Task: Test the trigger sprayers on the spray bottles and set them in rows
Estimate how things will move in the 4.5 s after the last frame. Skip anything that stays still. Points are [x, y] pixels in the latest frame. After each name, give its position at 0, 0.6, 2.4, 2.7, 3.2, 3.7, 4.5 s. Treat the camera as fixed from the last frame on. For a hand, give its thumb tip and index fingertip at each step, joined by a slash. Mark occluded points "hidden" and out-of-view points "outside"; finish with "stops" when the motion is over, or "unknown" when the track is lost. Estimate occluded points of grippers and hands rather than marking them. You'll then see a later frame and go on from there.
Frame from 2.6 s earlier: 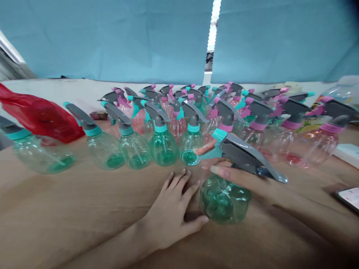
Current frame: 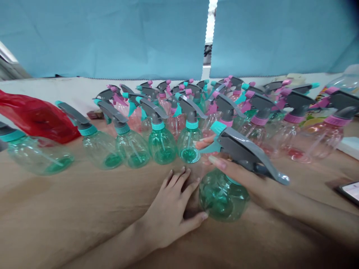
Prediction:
green spray bottle with grey trigger head: [225, 184] [225, 185] [235, 191] [237, 191] [213, 201] [69, 267] [27, 184]
left hand: [206, 216]/[201, 181] [206, 217]/[201, 181] [205, 215]/[201, 178] [205, 217]/[201, 180] [194, 227]/[190, 185] outside/[80, 216] [48, 189]/[23, 173]
right hand: [212, 161]/[201, 144] [212, 162]/[203, 146] [215, 177]/[207, 165] [211, 171]/[201, 151] [190, 178]/[178, 149] [19, 259]/[33, 211] [32, 128]/[40, 99]

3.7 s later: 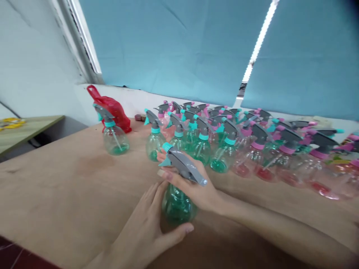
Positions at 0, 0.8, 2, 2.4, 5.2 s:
green spray bottle with grey trigger head: [180, 194] [121, 152] [134, 137] stops
green spray bottle with grey trigger head: [156, 140] [154, 141] [156, 158] [174, 184] [266, 194]
left hand: [187, 224]/[172, 175] [126, 160]/[115, 145] [138, 163]/[130, 147] [174, 211]/[166, 178] [248, 220]/[240, 188]
right hand: [162, 181]/[162, 161] [145, 120]/[150, 104] [145, 135]/[148, 121] [162, 169]/[166, 145] [264, 170]/[253, 173]

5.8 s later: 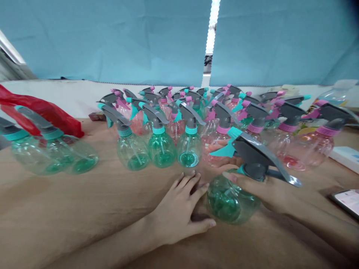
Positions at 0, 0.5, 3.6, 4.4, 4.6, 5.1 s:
green spray bottle with grey trigger head: [236, 187] [236, 188] hidden [238, 184] [238, 183] [240, 177]
left hand: [216, 229]/[209, 186] [215, 229]/[208, 187] [210, 218]/[207, 187] [206, 224]/[208, 193] [206, 225]/[209, 194] [208, 248]/[219, 207]

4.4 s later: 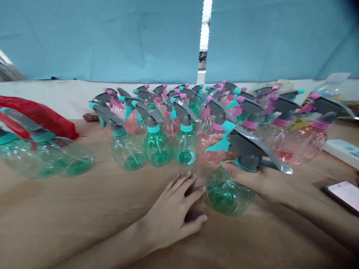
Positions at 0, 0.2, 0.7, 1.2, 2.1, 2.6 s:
left hand: [203, 221]/[205, 191] [203, 222]/[205, 192] [206, 245]/[216, 203] [204, 258]/[220, 207] [204, 248]/[217, 206] [200, 208]/[199, 182]
right hand: [220, 161]/[220, 165] [221, 160]/[220, 161] [224, 158]/[222, 158] [224, 158]/[229, 161] [226, 162]/[225, 165] unknown

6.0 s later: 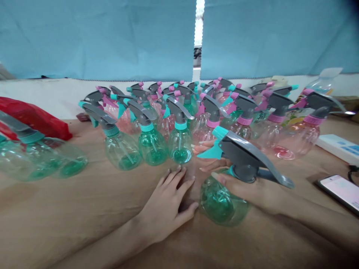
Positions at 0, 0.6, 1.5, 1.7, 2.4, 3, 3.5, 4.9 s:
green spray bottle with grey trigger head: [228, 188] [227, 188] [228, 188] [230, 189] [224, 188] [177, 216] [127, 232] [125, 241]
left hand: [195, 205]/[195, 179] [196, 205]/[195, 179] [195, 206]/[194, 180] [195, 204]/[195, 179] [192, 207]/[201, 182] [165, 247]/[170, 198] outside/[131, 210] outside/[134, 213]
right hand: [206, 172]/[197, 162] [212, 173]/[200, 164] [216, 177]/[211, 185] [221, 175]/[219, 185] [208, 176]/[197, 148] [154, 204]/[146, 166] [90, 229]/[98, 186] [102, 231]/[84, 211]

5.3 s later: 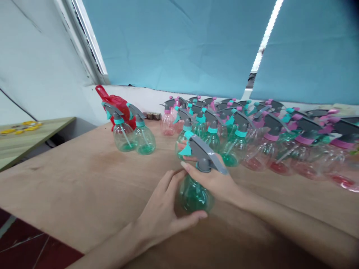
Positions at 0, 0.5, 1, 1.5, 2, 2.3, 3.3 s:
green spray bottle with grey trigger head: [197, 184] [160, 159] [161, 141] [164, 135] stops
green spray bottle with grey trigger head: [185, 136] [185, 136] [185, 140] [185, 143] [201, 168] [225, 180] [273, 188]
left hand: [202, 212]/[191, 171] [161, 167]/[154, 150] [162, 147]/[157, 135] [164, 141]/[158, 128] [208, 187]/[196, 155] [240, 205]/[226, 166] [280, 218]/[264, 174]
right hand: [183, 165]/[182, 155] [166, 162]/[167, 141] [179, 118]/[186, 113] [179, 119]/[186, 120] [198, 141]/[214, 144] [256, 182]/[253, 166] [286, 168]/[275, 146]

